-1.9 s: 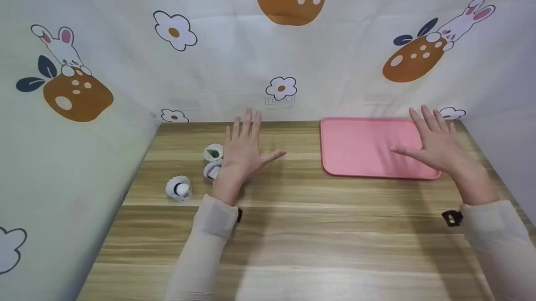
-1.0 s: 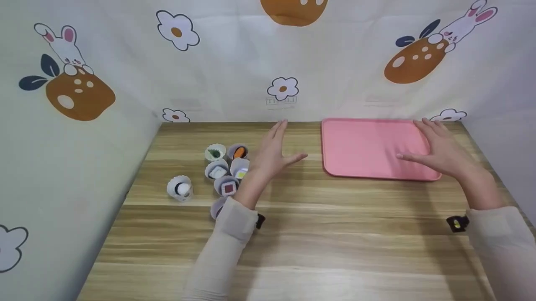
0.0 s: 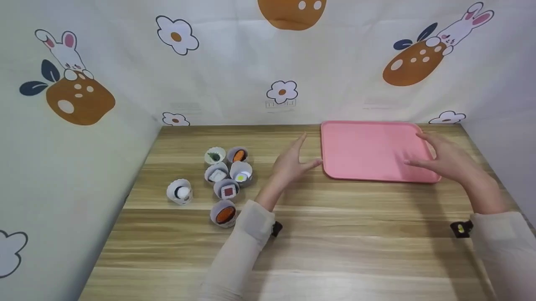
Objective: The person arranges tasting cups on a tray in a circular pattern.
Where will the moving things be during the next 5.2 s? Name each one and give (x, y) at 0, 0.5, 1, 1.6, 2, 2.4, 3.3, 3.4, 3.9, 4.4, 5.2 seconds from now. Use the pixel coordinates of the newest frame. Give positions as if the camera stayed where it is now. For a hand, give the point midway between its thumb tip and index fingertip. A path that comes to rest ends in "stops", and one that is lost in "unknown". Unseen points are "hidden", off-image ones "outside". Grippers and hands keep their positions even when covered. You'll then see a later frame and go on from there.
pink tray: (378, 151) (378, 151) (378, 151) (377, 151) (377, 151) (375, 154) (352, 165) (349, 166) (334, 172) (325, 171) (325, 174)
left hand: (310, 149) (317, 157) (322, 163) (327, 166) (325, 168) (319, 174) (298, 186) (294, 188) (280, 197) (271, 197) (267, 197)
right hand: (408, 150) (411, 152) (414, 155) (424, 162) (420, 167) (421, 170) (398, 185) (395, 187) (382, 194) (373, 194) (370, 194)

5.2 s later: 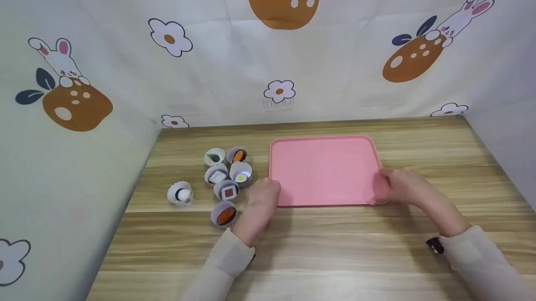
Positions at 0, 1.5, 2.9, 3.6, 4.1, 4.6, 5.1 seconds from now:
left hand: (268, 196) (273, 198) (222, 183) (214, 205) (220, 216) (228, 221) (233, 217)

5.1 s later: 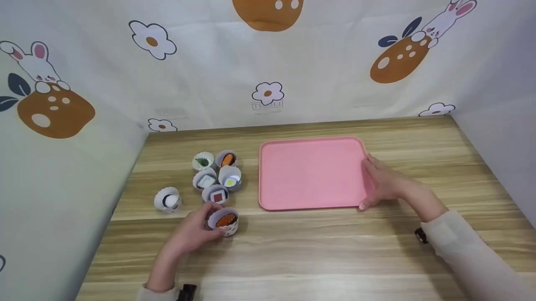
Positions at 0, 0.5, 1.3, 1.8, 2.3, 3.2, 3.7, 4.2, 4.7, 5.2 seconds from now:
paper cup with red-orange sushi: (224, 222) (233, 218) (251, 205) (259, 195) (269, 185) (287, 170) (294, 160) (300, 150) (304, 146) (307, 145)
left hand: (222, 223) (231, 219) (248, 206) (257, 196) (268, 186) (286, 172) (292, 161) (297, 151) (301, 146) (304, 145)

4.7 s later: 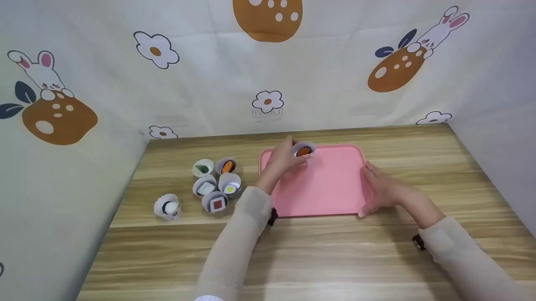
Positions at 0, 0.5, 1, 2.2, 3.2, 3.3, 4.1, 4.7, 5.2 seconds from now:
left hand: (301, 153) (303, 153) (306, 151) (295, 151) (291, 159) (291, 160) (267, 164) (232, 166) (199, 174)

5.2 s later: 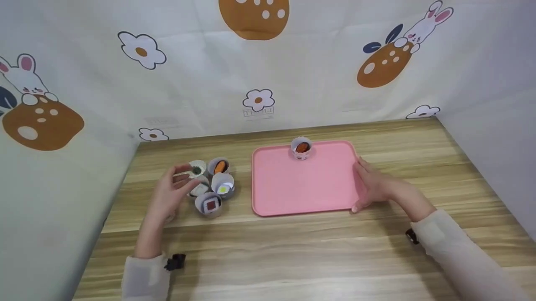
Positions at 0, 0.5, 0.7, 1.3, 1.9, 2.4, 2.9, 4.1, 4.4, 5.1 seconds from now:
paper cup with black-and-white sushi: (160, 210) (160, 210) (160, 210) (160, 210) (160, 210) (160, 210) (159, 207) (170, 192) (176, 188) (192, 182)
left hand: (191, 175) (159, 184) (151, 188) (150, 204) (161, 210) (158, 211) (157, 209) (169, 193) (175, 189) (189, 183)

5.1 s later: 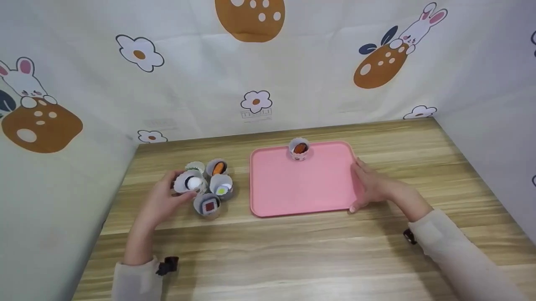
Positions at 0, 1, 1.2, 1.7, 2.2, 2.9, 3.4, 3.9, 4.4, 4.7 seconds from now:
paper cup with black-and-white sushi: (190, 183) (226, 179) (235, 178) (250, 177) (266, 175) (283, 169) (296, 164) (306, 157) (317, 152) (319, 151)
left hand: (187, 184) (225, 179) (234, 179) (250, 178) (266, 177) (284, 171) (296, 166) (306, 160) (315, 154) (317, 153)

